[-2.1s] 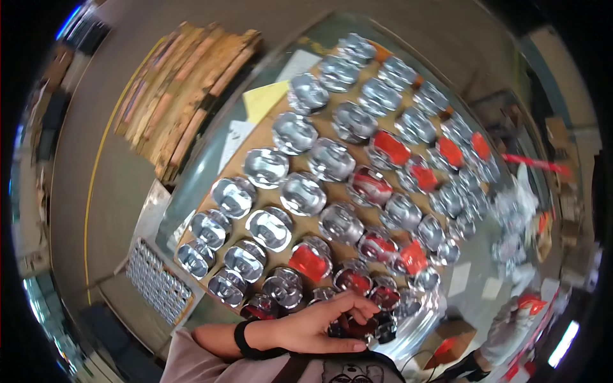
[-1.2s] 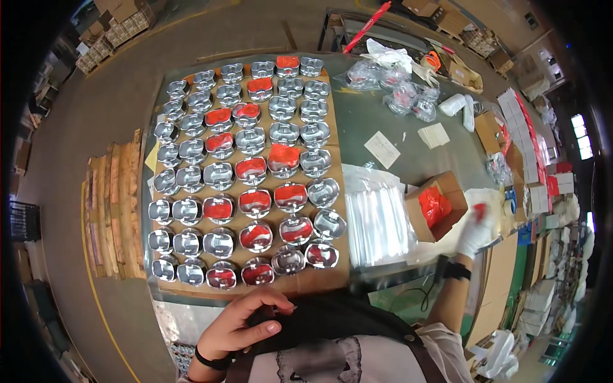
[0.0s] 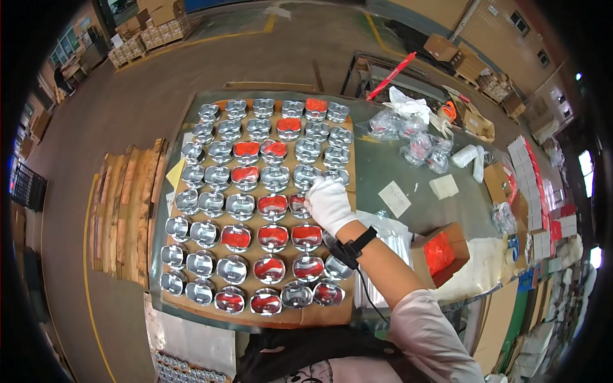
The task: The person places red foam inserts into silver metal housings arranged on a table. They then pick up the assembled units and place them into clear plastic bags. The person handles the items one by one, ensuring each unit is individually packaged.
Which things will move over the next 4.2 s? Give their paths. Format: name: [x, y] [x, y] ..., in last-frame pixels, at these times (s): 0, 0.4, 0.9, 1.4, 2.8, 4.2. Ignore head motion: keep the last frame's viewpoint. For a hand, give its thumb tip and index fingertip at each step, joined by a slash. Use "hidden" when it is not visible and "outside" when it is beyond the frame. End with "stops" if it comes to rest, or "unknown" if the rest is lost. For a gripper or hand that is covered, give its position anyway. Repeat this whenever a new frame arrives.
cardboard box of red inserts: [441, 254] [438, 253] [440, 211] [379, 169] stops
silver metal piston: [329, 293] [329, 293] [329, 293] [329, 293] [315, 286] [432, 265]
clear plastic bag: hidden hidden hidden hidden [301, 379] [431, 263]
left hand: [244, 372]/[245, 374] [243, 352]/[244, 355] [273, 358]/[274, 360] [396, 301]/[387, 302] outside [438, 254]/[433, 252]
right hand: [308, 197]/[313, 190] [436, 276]/[445, 273] [434, 249]/[438, 241] [417, 211]/[417, 198] [320, 295]/[318, 291] [430, 272]/[434, 262]

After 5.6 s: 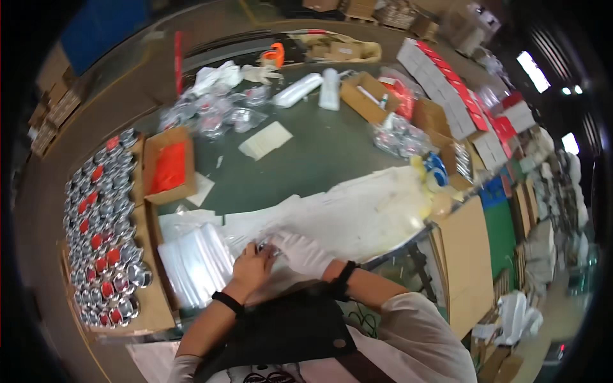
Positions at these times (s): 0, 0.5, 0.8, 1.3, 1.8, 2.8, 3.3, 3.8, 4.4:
silver metal piston: [263, 247] [386, 183] [396, 172] [396, 172] [396, 172] hidden hidden hidden hidden
clear plastic bag: [263, 244] [386, 182] [396, 172] [396, 172] [396, 172] hidden hidden hidden hidden
white paint marker with green tip: [372, 97] [372, 97] [372, 97] [372, 97] [338, 142] [226, 300] [170, 298] [165, 283] [149, 288]
marker cap: hidden hidden hidden hidden hidden [198, 353] [128, 344] [118, 368] hidden
left hand: [273, 260]/[270, 247] [229, 290]/[226, 277] [234, 309]/[230, 294] [248, 292]/[244, 276] [298, 286]/[283, 282] [199, 358]/[200, 356] [115, 332]/[136, 347] [114, 361]/[121, 371] outside
right hand: [281, 251]/[275, 242] [386, 182]/[388, 178] [314, 226]/[315, 220] [404, 129]/[403, 132] [384, 93]/[379, 84] [187, 337]/[200, 342] [115, 311]/[124, 320] [97, 283]/[105, 286] [96, 284]/[102, 288]

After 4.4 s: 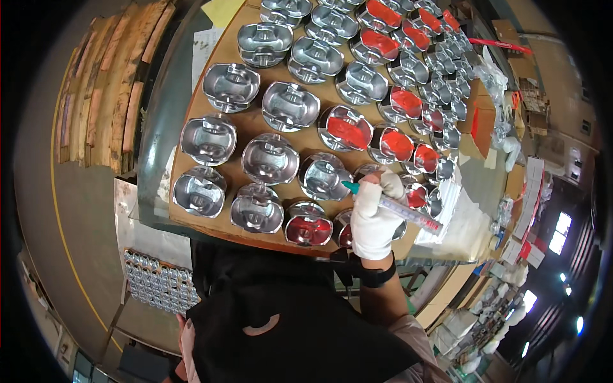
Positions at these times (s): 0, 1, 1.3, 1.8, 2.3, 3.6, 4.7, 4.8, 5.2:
white paint marker with green tip: [395, 207] [433, 223] [404, 238] [395, 236] [373, 239] [418, 290] [371, 304] [373, 310] [391, 327]
left hand: [196, 319]/[205, 315] [191, 315]/[200, 318] [186, 314]/[197, 319] [182, 309]/[193, 318] [173, 286]/[183, 300] [405, 326]/[410, 310] [362, 350]/[364, 323] [354, 352]/[362, 320] [352, 345]/[377, 333]
right hand: [366, 177]/[369, 188] [424, 189]/[418, 178] [406, 202]/[407, 194] [390, 201]/[395, 192] [374, 201]/[379, 199] [425, 320]/[429, 302] [392, 323]/[388, 314] [382, 333]/[374, 325] [375, 339]/[371, 332]

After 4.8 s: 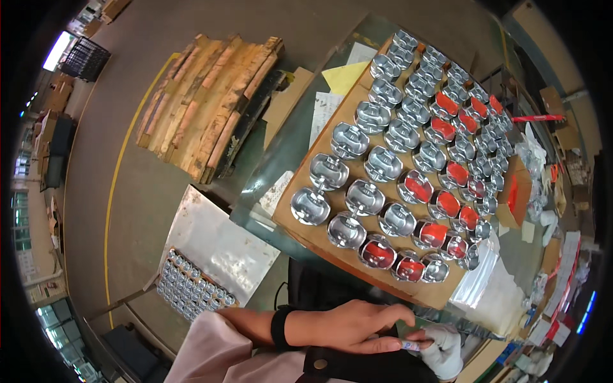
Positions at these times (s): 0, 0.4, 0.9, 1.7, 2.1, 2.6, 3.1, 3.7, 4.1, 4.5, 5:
red foam insert: hidden hidden hidden hidden hidden hidden [527, 250] [415, 214] [395, 219] stops
white paint marker with green tip: [406, 345] [424, 349] [484, 346] [565, 272] hidden hidden hidden hidden hidden hidden hidden
left hand: [396, 347]/[407, 323] [394, 345]/[415, 342] [463, 337]/[468, 327] [482, 308]/[479, 299] [476, 283]/[465, 276] [475, 289]/[468, 287] [466, 273]/[464, 268] [434, 319]/[433, 307] [440, 318]/[437, 309] [476, 267]/[479, 258] [465, 268]/[471, 253]
right hand: [418, 343]/[413, 336] [407, 357]/[405, 352] [465, 344]/[457, 337] [553, 274]/[551, 272] [534, 243]/[530, 241] [508, 196]/[505, 193] [532, 245]/[529, 234] [419, 203]/[414, 196] [501, 234]/[496, 224] [489, 294]/[485, 292] [478, 283]/[486, 272]

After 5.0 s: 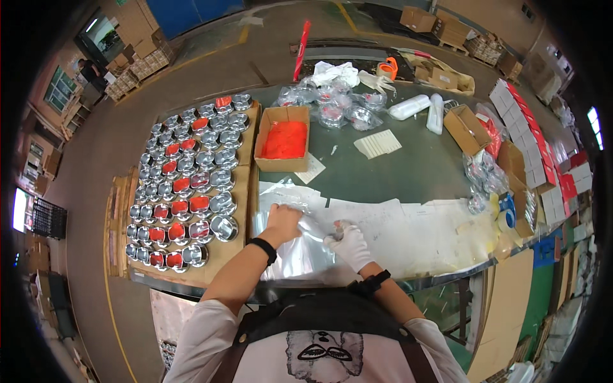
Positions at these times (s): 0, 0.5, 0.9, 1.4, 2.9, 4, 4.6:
silver metal piston: [200, 231] [200, 231] [200, 231] [200, 231] [200, 231] [201, 228] [307, 245]
clear plastic bag: [312, 228] [304, 225] [297, 211] [285, 219] [307, 232] [98, 284] [316, 235]
left hand: [299, 236]/[298, 219] [309, 232]/[313, 224] [306, 217]/[307, 213] [291, 209]/[300, 207] [317, 224]/[300, 220] [125, 301]/[121, 291] [310, 246]/[316, 245]
right hand: [326, 241]/[338, 223] [312, 232]/[313, 226] [317, 222]/[315, 211] [285, 222]/[288, 221] [338, 252]/[341, 248] [215, 228]/[217, 223] [291, 279]/[307, 263]

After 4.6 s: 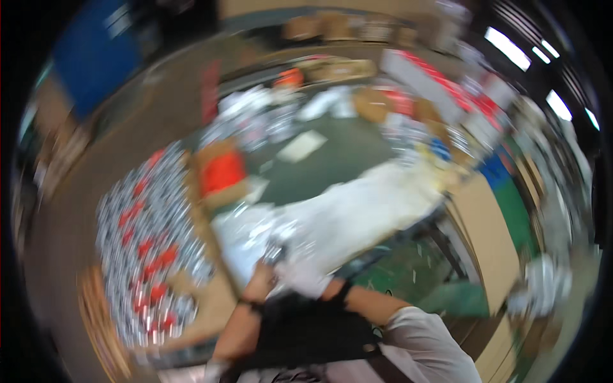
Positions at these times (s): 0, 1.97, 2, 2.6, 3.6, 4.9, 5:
silver metal piston: [275, 253] hidden hidden hidden [391, 160] hidden hidden
silver metal piston: [165, 265] [165, 265] [165, 265] [236, 232] [336, 225] hidden hidden
clear plastic bag: [278, 244] hidden hidden hidden [391, 160] hidden hidden
clear plastic bag: hidden [172, 319] [161, 338] [270, 262] [331, 226] hidden hidden
clear plastic bag: hidden hidden hidden hidden hidden [214, 277] [178, 316]
left hand: [278, 259]/[282, 256] [177, 341]/[175, 334] [162, 355]/[161, 349] [277, 261]/[279, 253] [326, 242]/[321, 240] [202, 296]/[207, 286] [174, 338]/[174, 326]
right hand: [277, 293]/[283, 272] [174, 281]/[182, 280] [165, 278]/[171, 273] [242, 250]/[246, 240] [337, 236]/[332, 224] [205, 294]/[206, 291] [183, 314]/[181, 312]

